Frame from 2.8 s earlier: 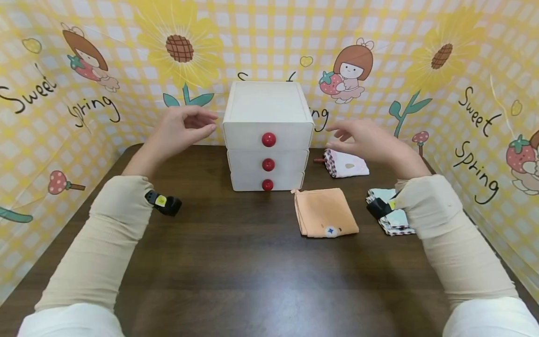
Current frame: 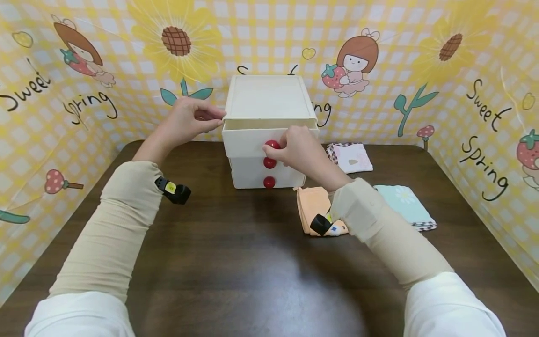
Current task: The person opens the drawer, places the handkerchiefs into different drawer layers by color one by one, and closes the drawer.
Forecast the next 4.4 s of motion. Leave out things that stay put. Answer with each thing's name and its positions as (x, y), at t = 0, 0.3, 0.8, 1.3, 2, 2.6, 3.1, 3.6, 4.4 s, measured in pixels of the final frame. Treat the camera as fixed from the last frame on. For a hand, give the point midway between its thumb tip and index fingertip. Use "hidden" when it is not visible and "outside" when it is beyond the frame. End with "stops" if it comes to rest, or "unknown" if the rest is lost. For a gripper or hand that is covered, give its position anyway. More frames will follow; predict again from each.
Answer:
white drawer with red knob: (271, 142) (271, 149) (271, 158) (273, 167) stops
right hand: (267, 155) (267, 165) (271, 175) (274, 184) (275, 188) (283, 191) (304, 191) (316, 191) (334, 189)

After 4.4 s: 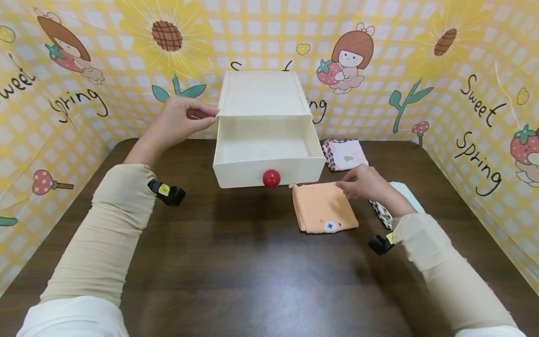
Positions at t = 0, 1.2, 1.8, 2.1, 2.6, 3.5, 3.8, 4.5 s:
orange folded handkerchief: (324, 207) (323, 207) (324, 206) (325, 206) (328, 205) (343, 197) (347, 189) (357, 164)
right hand: (329, 186) (332, 198) (331, 197) (331, 195) (333, 188) (339, 174) (341, 165) (351, 142)

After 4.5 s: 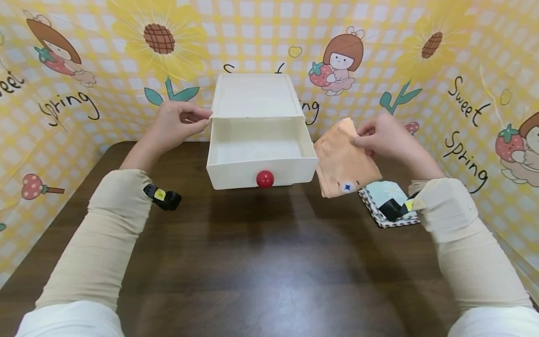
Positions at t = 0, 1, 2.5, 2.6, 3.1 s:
orange folded handkerchief: (344, 160) (348, 133) (347, 92) (345, 89) (322, 83)
right hand: (343, 143) (350, 112) (354, 69) (352, 67) (328, 60)

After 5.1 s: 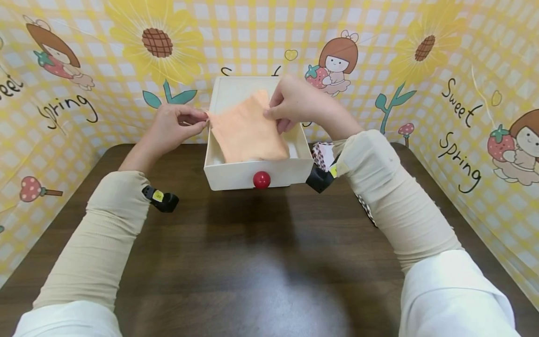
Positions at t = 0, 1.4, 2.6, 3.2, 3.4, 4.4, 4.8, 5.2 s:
orange folded handkerchief: (249, 132) (256, 146) (251, 144) stops
right hand: (259, 121) (269, 142) (285, 130) (284, 149) (281, 160) (259, 194) (256, 194) (256, 189)

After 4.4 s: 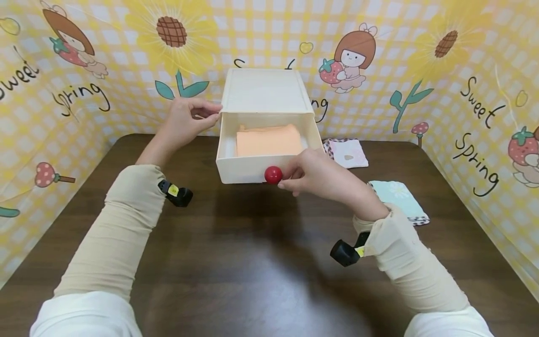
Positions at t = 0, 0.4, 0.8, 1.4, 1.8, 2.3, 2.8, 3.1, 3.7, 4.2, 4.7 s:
white drawer with red knob: (270, 165) (271, 164) (270, 162) (269, 154) (268, 148) (268, 140) (268, 133) (268, 129) stops
right hand: (272, 189) (269, 189) (268, 185) (266, 176) (265, 167) (266, 158) (266, 149) (265, 144) (265, 141) (262, 146) (266, 162)

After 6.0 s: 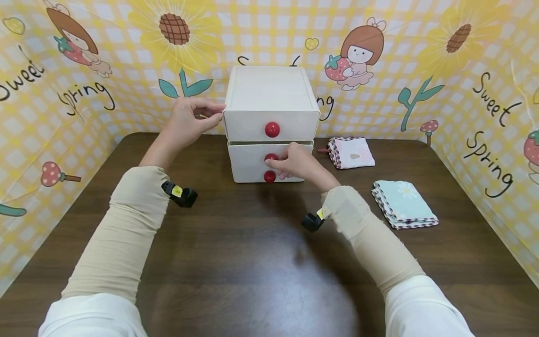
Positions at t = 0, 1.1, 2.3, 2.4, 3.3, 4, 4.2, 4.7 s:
white drawer with red knob: (270, 156) (273, 168) (277, 189) (277, 191) (277, 206) stops
right hand: (265, 170) (267, 186) (274, 210) (275, 213) (275, 228) (274, 230) (276, 228) (298, 225)

